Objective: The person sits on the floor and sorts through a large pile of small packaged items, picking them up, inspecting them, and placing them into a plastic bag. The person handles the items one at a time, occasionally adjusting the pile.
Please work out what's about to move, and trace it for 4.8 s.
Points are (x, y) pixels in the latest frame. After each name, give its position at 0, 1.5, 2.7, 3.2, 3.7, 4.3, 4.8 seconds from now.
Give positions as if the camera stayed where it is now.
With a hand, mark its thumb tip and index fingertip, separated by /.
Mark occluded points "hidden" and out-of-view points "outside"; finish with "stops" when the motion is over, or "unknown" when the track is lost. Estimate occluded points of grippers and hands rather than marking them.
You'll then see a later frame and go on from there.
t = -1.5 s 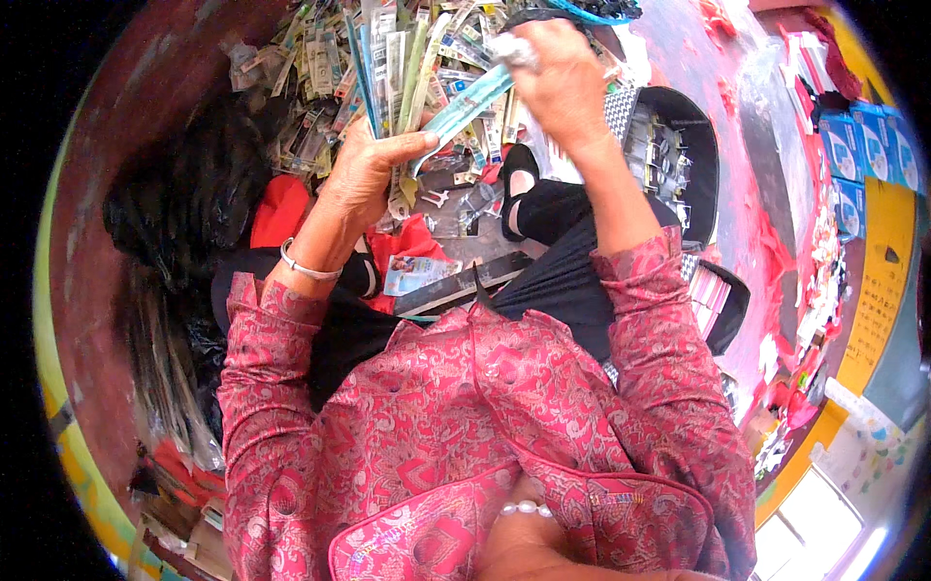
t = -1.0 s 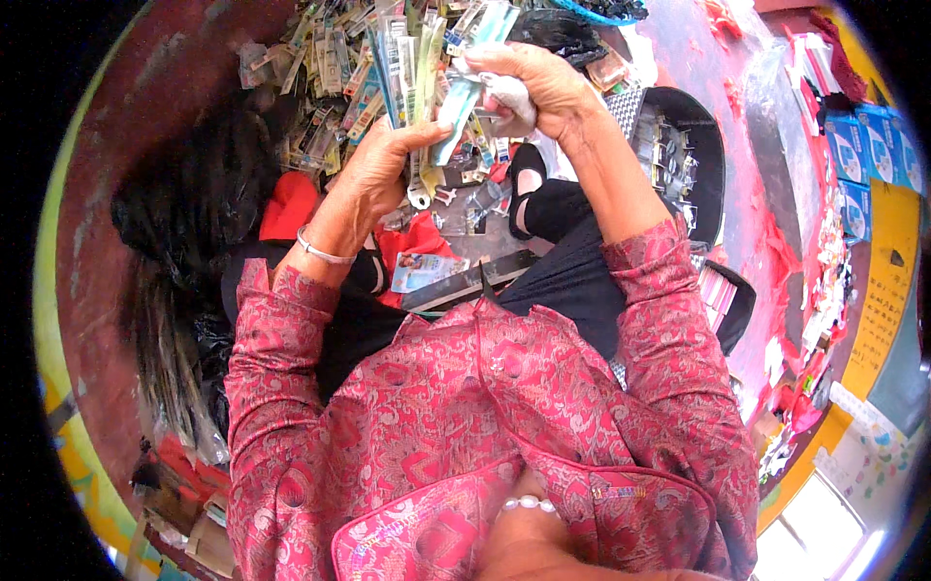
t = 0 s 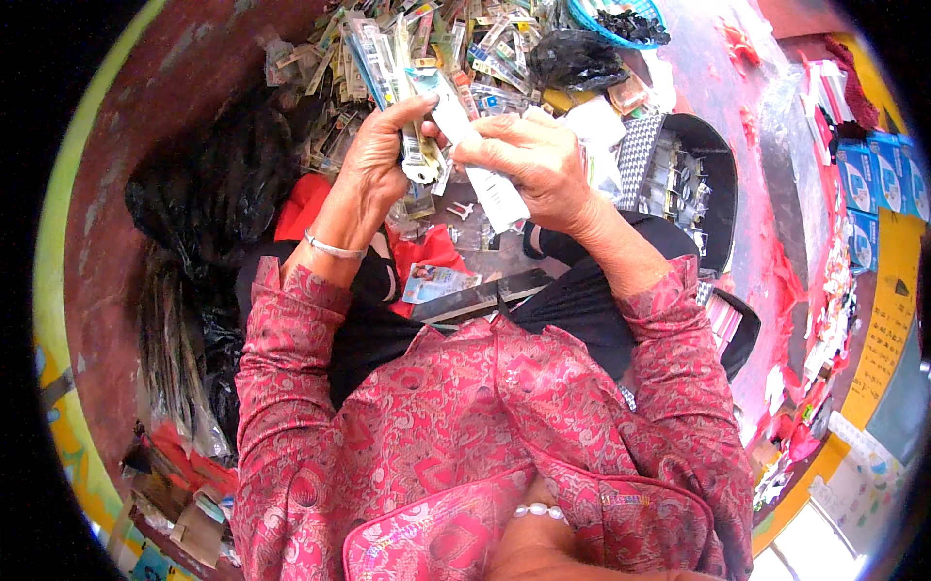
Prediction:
bunch of long narrow toothbrush packs: (393, 87) (440, 93) (447, 109) (448, 106) (435, 107) (441, 106) (443, 105)
crumpled white wiping cloth: hidden (505, 148) (553, 69) (533, 151) (561, 134) (547, 107) (539, 140)
teal and white toothbrush pack: (470, 151) (472, 196) (483, 150) (484, 140) (519, 134) (488, 106) hidden
yellow and white toothbrush pack: hidden hidden hidden hidden (450, 118) (461, 123) (490, 138)
pale green toothbrush pack with rounded white tab: hidden hidden hidden (442, 169) (428, 130) (445, 138) (454, 143)
left hand: (426, 94)/(432, 97) (466, 118)/(471, 125) (478, 166)/(473, 149) (481, 152)/(493, 130) (449, 138)/(469, 134) (477, 145)/(495, 147) (473, 140)/(485, 137)
right hand: (484, 173)/(461, 153) (481, 126)/(475, 115) (549, 55)/(564, 50) (508, 98)/(490, 102) (532, 79)/(529, 89) (530, 71)/(533, 87) (508, 102)/(500, 102)

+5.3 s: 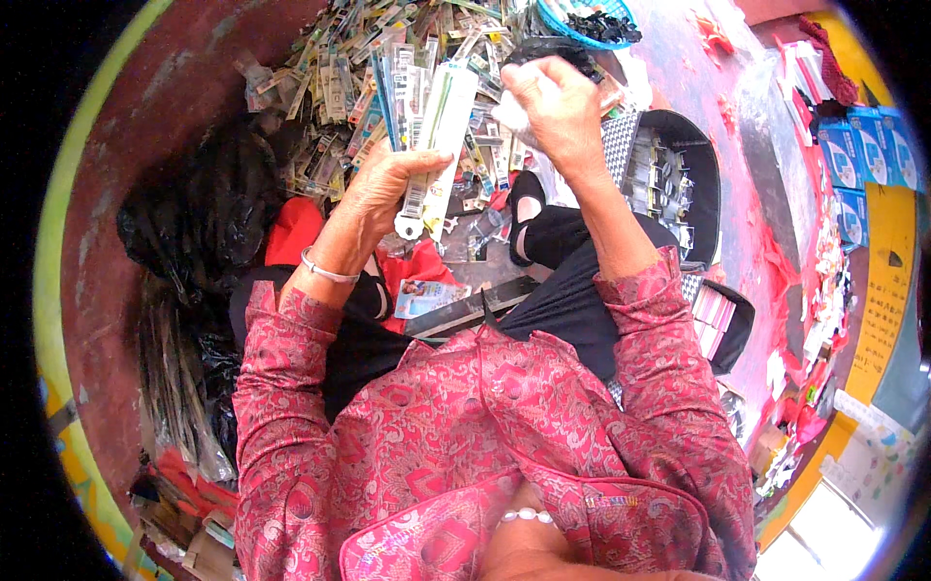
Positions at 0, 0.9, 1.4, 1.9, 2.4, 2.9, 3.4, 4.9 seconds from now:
bunch of long narrow toothbrush packs: (406, 116) (392, 112) (383, 154) (383, 155) (344, 105) (337, 97) (345, 118) (372, 107)
crumpled white wiping cloth: (514, 110) (490, 159) (478, 186) (476, 196) (480, 202) (472, 191) (417, 95) (466, 173)
yellow and white toothbrush pack: (449, 142) (431, 142) (436, 153) (435, 163) (419, 151) (413, 141) (426, 163) (420, 180)
pale green toothbrush pack with rounded white tab: (426, 145) (409, 152) (385, 165) (386, 165) (369, 145) (365, 139) (379, 156) (395, 151)
left hand: (450, 157)/(453, 140) (420, 146)/(443, 140) (406, 119)/(421, 121) (398, 98)/(417, 112) (375, 97)/(384, 98) (371, 101)/(385, 105) (385, 124)/(389, 120) (409, 111)/(418, 112)
right hand: (506, 76)/(516, 80) (496, 109)/(477, 97) (444, 172)/(452, 172) (438, 175)/(444, 178) (445, 178)/(449, 183) (445, 173)/(447, 183) (418, 93)/(417, 61) (421, 160)/(429, 162)

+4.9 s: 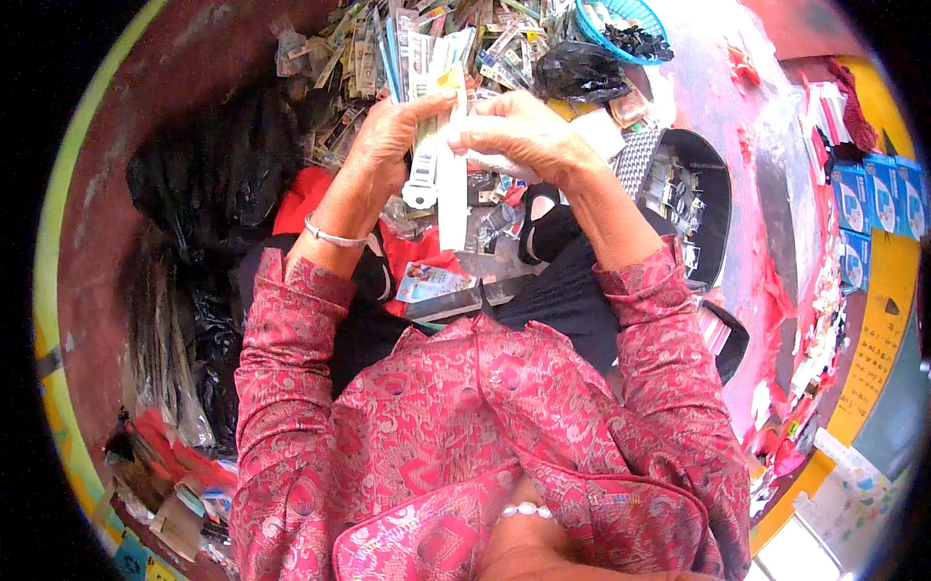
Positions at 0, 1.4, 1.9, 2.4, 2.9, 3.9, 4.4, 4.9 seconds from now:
bunch of long narrow toothbrush packs: (416, 81) (429, 87) (407, 84) (399, 77) (387, 73) (388, 82) (406, 93) (390, 98)
crumpled white wiping cloth: (499, 160) (556, 67) (549, 73) (508, 182) (532, 178) (532, 137) (444, 105) (503, 114)
yellow and white toothbrush pack: (452, 160) (450, 166) (447, 153) (455, 144) (471, 137) (479, 122) (479, 135) (479, 146)
pale green toothbrush pack with rounded white tab: (432, 128) (432, 140) (422, 134) (411, 120) (401, 121) (404, 121) (423, 135) (411, 131)
left hand: (453, 90)/(460, 94) (460, 125)/(470, 105) (443, 115)/(449, 98) (437, 91)/(442, 81) (416, 70)/(427, 80) (421, 91)/(428, 93) (437, 104)/(443, 102) (423, 105)/(427, 104)
right hand: (458, 140)/(462, 145) (548, 49)/(566, 45) (544, 42)/(556, 47) (465, 170)/(467, 181) (491, 166)/(494, 174) (506, 110)/(527, 110) (448, 115)/(449, 95) (512, 113)/(503, 98)

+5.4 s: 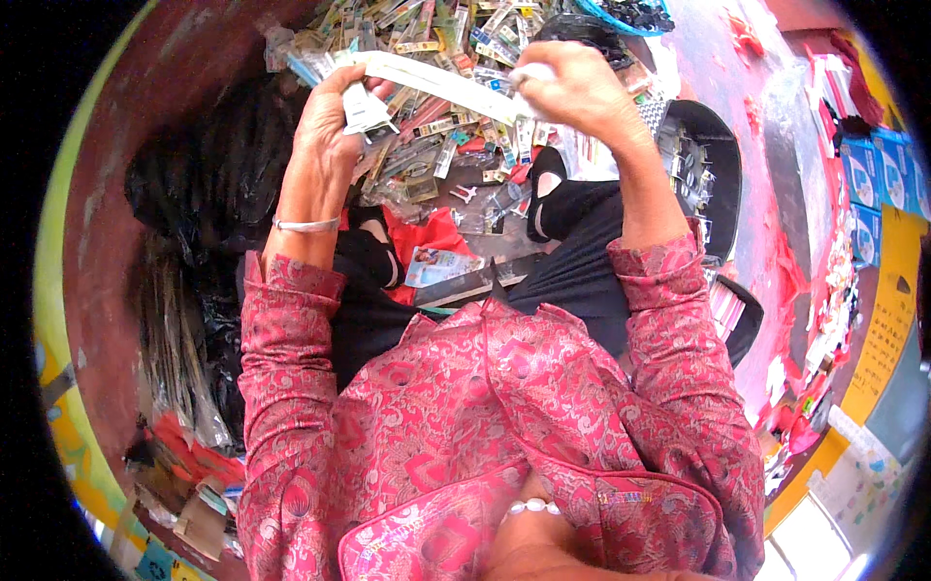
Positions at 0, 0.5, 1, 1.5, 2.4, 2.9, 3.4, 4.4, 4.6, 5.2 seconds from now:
bunch of long narrow toothbrush packs: (337, 78) (355, 66) (337, 63) (350, 56) (373, 52) (408, 61) (397, 54) (439, 66) (430, 66) (440, 74)
crumpled white wiping cloth: (529, 84) (507, 116) (536, 129) (549, 69) (538, 66) (551, 21) (469, 118) (551, 97) (558, 98) (525, 103)
yellow and white toothbrush pack: (439, 84) (448, 76) (449, 77) (506, 15) (428, 81) (463, 108) (450, 96) (496, 84) (506, 86) (488, 98)
pale green toothbrush pack with rounded white tab: (358, 102) (378, 95) (363, 96) (378, 83) (395, 81) (425, 96) (415, 90) (441, 104) stops
left hand: (361, 65)/(368, 64) (383, 59)/(388, 55) (366, 60)/(369, 59) (391, 51)/(391, 49) (415, 62)/(403, 52) (461, 98)/(460, 76) (443, 83)/(440, 68) (467, 116)/(468, 96) (454, 116)/(459, 93) (466, 123)/(473, 98)
right hand: (528, 79)/(525, 67) (482, 86)/(476, 50) (518, 110)/(522, 101) (548, 55)/(560, 52) (533, 44)/(539, 40) (546, 2)/outside (457, 105)/(468, 87) (509, 45)/(505, 52) (519, 49)/(515, 53) (495, 60)/(489, 71)

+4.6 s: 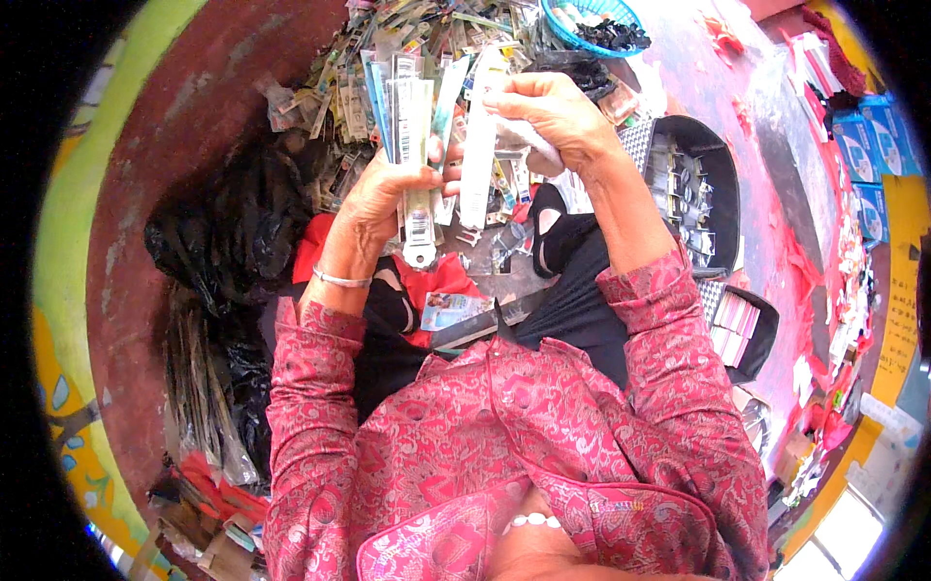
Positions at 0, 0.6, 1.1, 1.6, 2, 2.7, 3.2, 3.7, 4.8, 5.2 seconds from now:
bunch of long narrow toothbrush packs: (409, 131) (418, 138) (417, 142) (381, 135) (393, 129) (431, 135) (427, 128) (417, 132) (415, 128) (427, 141)
crumpled white wiping cloth: (529, 144) (503, 151) (478, 166) (499, 185) (498, 213) (498, 149) (503, 136) (521, 115) (509, 119) (496, 93)
yellow and white toothbrush pack: (480, 139) (466, 153) (458, 187) hidden hidden hidden hidden hidden hidden hidden
pale green toothbrush pack with rounded white tab: (417, 166) (422, 169) (419, 176) (395, 156) (402, 162) (442, 167) (444, 158) (455, 100) (446, 149) (456, 173)
left hand: (436, 176)/(439, 152) (447, 181)/(451, 156) (440, 198)/(450, 175) (420, 161)/(424, 135) (423, 168)/(430, 135) (452, 159)/(471, 154) (446, 152)/(466, 153) (434, 146)/(442, 147) (441, 155)/(446, 143) (457, 184)/(462, 160)
right hand: (486, 103)/(485, 106) (469, 114)/(466, 125) (458, 138)/(454, 140) (444, 163)/(464, 171) (433, 196)/(434, 196) (467, 122)/(475, 124) (469, 106)/(478, 115) (516, 60)/(507, 60) (485, 96)/(495, 93) (493, 78)/(505, 71)

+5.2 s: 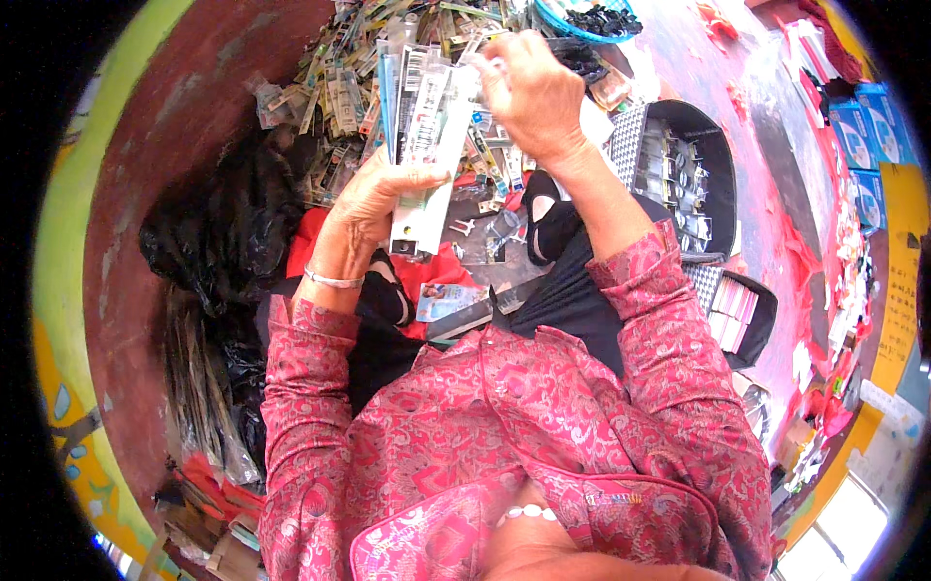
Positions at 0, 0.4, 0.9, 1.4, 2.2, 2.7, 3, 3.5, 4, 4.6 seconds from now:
bunch of long narrow toothbrush packs: (415, 131) (402, 112) (419, 111) (404, 109) (392, 109) (390, 107) (388, 113) (387, 109) (399, 109) (389, 110)
crumpled white wiping cloth: (484, 80) (519, 135) (507, 128) (507, 111) (506, 73) (486, 98) (432, 127) (472, 117) (442, 140) (435, 144)
pale green toothbrush pack with rounded white tab: (445, 163) (441, 139) (442, 155) (427, 150) (419, 149) (418, 151) (400, 172) (410, 157) (410, 173) (408, 180)
left hand: (446, 173)/(451, 149) (433, 150)/(431, 135) (443, 148)/(450, 138) (437, 136)/(438, 117) (423, 144)/(428, 120) (424, 130)/(424, 113) (414, 129)/(425, 113) (415, 135)/(425, 116) (426, 141)/(432, 114) (419, 142)/(425, 119)
right hand: (481, 65)/(493, 58) (485, 69)/(473, 104) (483, 75)/(477, 75) (481, 64)/(480, 67) (501, 41)/(496, 42) (474, 57)/(490, 65) (425, 113)/(434, 105) (453, 85)/(464, 86) (428, 121)/(439, 113) (429, 127)/(428, 116)

